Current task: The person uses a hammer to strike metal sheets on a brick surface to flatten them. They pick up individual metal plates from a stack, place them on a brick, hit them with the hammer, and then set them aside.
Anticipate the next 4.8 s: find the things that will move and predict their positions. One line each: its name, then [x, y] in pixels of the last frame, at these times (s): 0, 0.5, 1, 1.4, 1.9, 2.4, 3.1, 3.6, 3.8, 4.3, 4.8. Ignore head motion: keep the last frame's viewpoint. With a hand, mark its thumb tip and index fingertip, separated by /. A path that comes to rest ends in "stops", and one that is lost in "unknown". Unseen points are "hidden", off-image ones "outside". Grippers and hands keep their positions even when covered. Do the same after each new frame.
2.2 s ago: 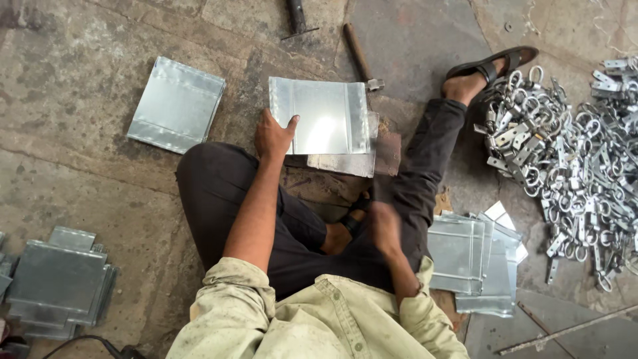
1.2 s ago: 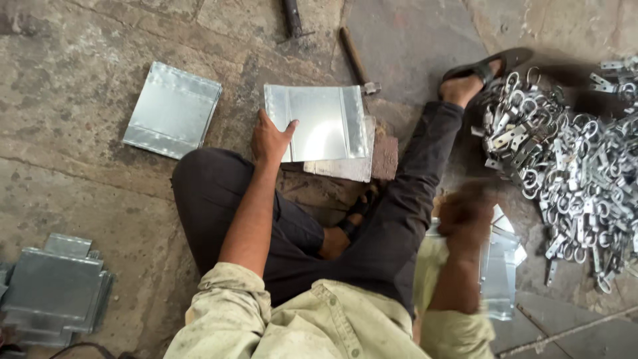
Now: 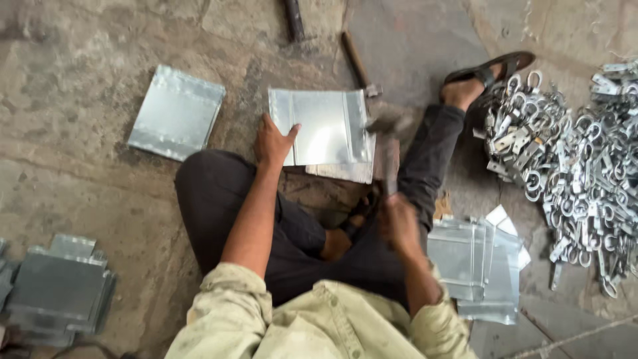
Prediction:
galvanized metal sheet with creased edges: [319, 127] [320, 124] [320, 127] [322, 129] [319, 133] [319, 138] [321, 138] [319, 145] [319, 141] [320, 145] [321, 152]
metal-handled ball-peen hammer: [390, 168] [410, 175] [598, 233] [438, 150] [371, 178] [501, 223] [410, 180] [599, 232] [394, 173] [593, 221] [492, 127]
left hand: [300, 125]/[264, 111] [300, 125]/[266, 113] [302, 123]/[264, 108] [302, 127]/[267, 110] [300, 125]/[264, 107] [299, 135]/[264, 119] [299, 136]/[264, 117] [297, 140]/[262, 122] [296, 139]/[263, 121] [298, 141]/[264, 123] [298, 148]/[265, 129]
right hand: [404, 194]/[393, 203] [440, 201]/[425, 190] [524, 229]/[498, 203] [419, 204]/[420, 197] [383, 200]/[371, 207] [461, 226]/[445, 198] [394, 199]/[386, 195] [562, 242]/[521, 204] [401, 190]/[391, 184] [557, 227]/[531, 188] [471, 189]/[444, 196]

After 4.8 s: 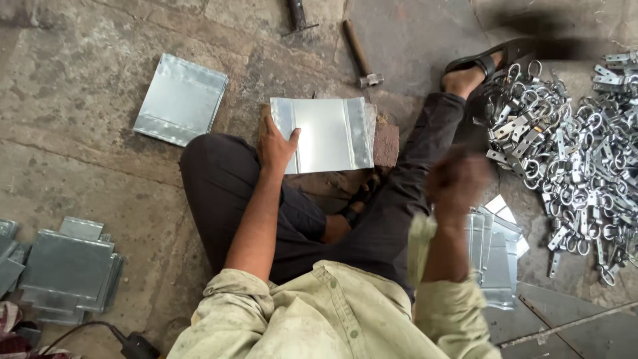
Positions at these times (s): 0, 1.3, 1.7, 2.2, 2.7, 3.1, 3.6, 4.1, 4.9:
galvanized metal sheet with creased edges: [322, 135] [326, 132] [327, 130] [326, 132] [328, 131] [324, 132] [327, 134] [321, 124] [327, 120]
metal-handled ball-peen hammer: [493, 105] [474, 101] [410, 129] [561, 128] [469, 84] [364, 134] [477, 130] [434, 117] [405, 169]
left hand: [299, 131]/[266, 111] [302, 129]/[269, 113] [303, 128]/[269, 112] [302, 129]/[268, 113] [303, 129]/[271, 111] [302, 128]/[271, 110] [303, 129]/[273, 113] [295, 122]/[262, 103] [289, 113]/[272, 107]
right hand: [470, 167]/[444, 176] [447, 147]/[433, 153] [404, 146]/[397, 145] [479, 139]/[453, 127] [453, 136]/[431, 141] [394, 136]/[384, 141] [435, 155]/[417, 154] [414, 157]/[400, 165] [396, 184]/[395, 192]

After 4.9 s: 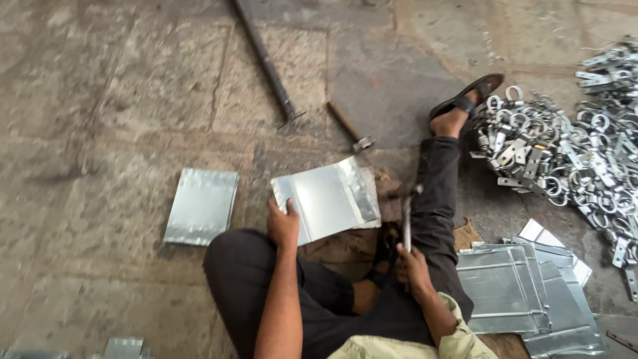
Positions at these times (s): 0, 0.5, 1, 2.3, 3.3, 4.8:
galvanized metal sheet with creased edges: [325, 199] [321, 206] [313, 204] [306, 199] [305, 192] [306, 197]
metal-handled ball-peen hammer: [407, 227] [404, 232] [405, 228] [373, 205] [386, 204] [385, 210]
left hand: [291, 201]/[275, 200] [291, 210]/[268, 207] [284, 210]/[277, 195] [272, 202]/[262, 179] [273, 196]/[268, 193] [278, 201]/[272, 194]
right hand: [403, 244]/[405, 252] [395, 249]/[400, 255] [401, 244]/[400, 253] [386, 232]/[388, 239] [383, 230]/[381, 237] [392, 238]/[394, 247]

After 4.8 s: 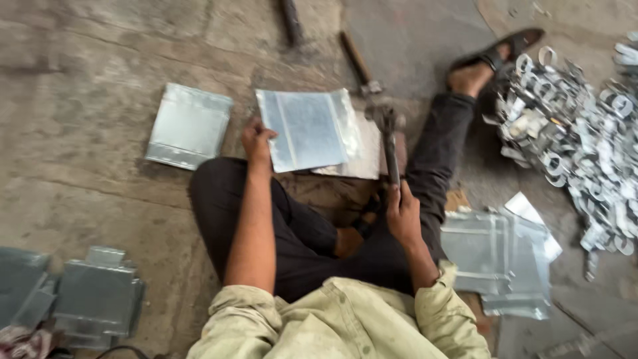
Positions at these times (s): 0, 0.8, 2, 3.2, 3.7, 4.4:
galvanized metal sheet with creased edges: [306, 129] [328, 132] [335, 126] [322, 124] stops
metal-handled ball-peen hammer: [391, 155] [411, 180] [414, 180] [380, 173] [371, 188] [562, 293]
left hand: [274, 129]/[269, 119] [292, 151]/[276, 152] [304, 109]/[282, 85] [290, 125]/[271, 110] [297, 128]/[270, 112] [293, 129]/[268, 112]
right hand: [393, 184]/[393, 193] [400, 193]/[397, 200] [406, 192]/[402, 202] [373, 202]/[379, 194] [371, 206]/[369, 210] [490, 262]/[474, 227]

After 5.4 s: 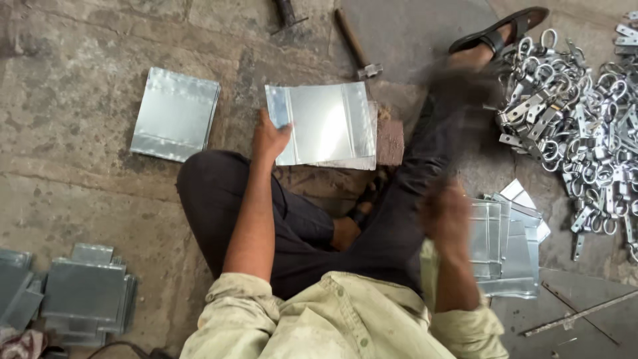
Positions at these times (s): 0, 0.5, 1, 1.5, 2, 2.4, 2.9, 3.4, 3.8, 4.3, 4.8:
galvanized metal sheet with creased edges: [319, 124] [317, 127] [319, 124] [319, 126] [319, 127] [315, 127] [318, 128] [319, 132] [320, 135] [330, 141] [328, 146]
metal-handled ball-peen hammer: [457, 155] [382, 173] [391, 174] [576, 214] [525, 151] [369, 165] [474, 183] [588, 184] [378, 156] [420, 163] [594, 216]
left hand: [290, 124]/[261, 107] [288, 122]/[262, 104] [289, 121]/[267, 108] [292, 124]/[263, 109] [293, 124]/[264, 111] [289, 121]/[259, 103] [291, 124]/[265, 109] [293, 124]/[267, 107] [292, 126]/[264, 107] [299, 131]/[275, 114] [298, 134]/[272, 117]
right hand: [456, 187]/[436, 193] [390, 191]/[386, 196] [384, 204]/[385, 192] [503, 222]/[476, 201] [486, 196]/[465, 196] [372, 183]/[372, 190] [422, 191]/[413, 178] [536, 203]/[497, 178] [385, 179]/[380, 191] [419, 181]/[420, 185] [505, 206]/[483, 179]

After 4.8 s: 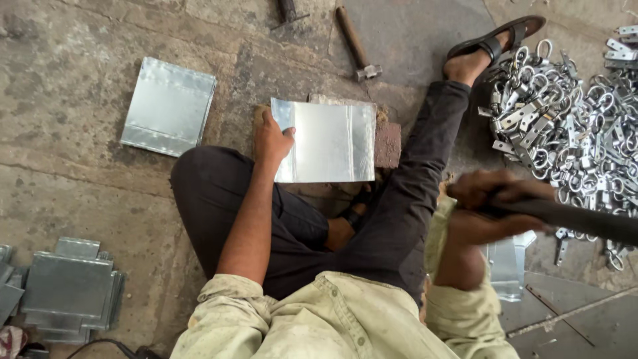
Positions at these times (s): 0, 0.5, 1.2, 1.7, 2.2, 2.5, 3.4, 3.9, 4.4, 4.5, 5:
galvanized metal sheet with creased edges: [323, 142] [323, 139] [324, 142] [322, 140] [322, 142] [326, 140] [317, 123] [317, 120] [326, 88] [337, 93] [328, 115]
metal-handled ball-peen hammer: [588, 220] [507, 123] [534, 135] [403, 114] [361, 141] [458, 107] [392, 156] [385, 160] [403, 168] [403, 175] [402, 183]
left hand: [293, 129]/[267, 110] [293, 128]/[265, 112] [293, 131]/[269, 118] [293, 129]/[269, 115] [293, 131]/[270, 117] [294, 128]/[271, 112] [285, 115]/[259, 101] [283, 111]/[258, 97] [288, 112]/[275, 98] [295, 127]/[288, 108] [269, 135]/[284, 116]
right hand: [502, 208]/[481, 181] [467, 182]/[448, 170] [477, 176]/[456, 162] [407, 148]/[397, 160] [382, 152]/[378, 155] [438, 151]/[421, 160] [387, 177]/[381, 182] [384, 185]/[380, 190] [405, 194]/[390, 206] stops

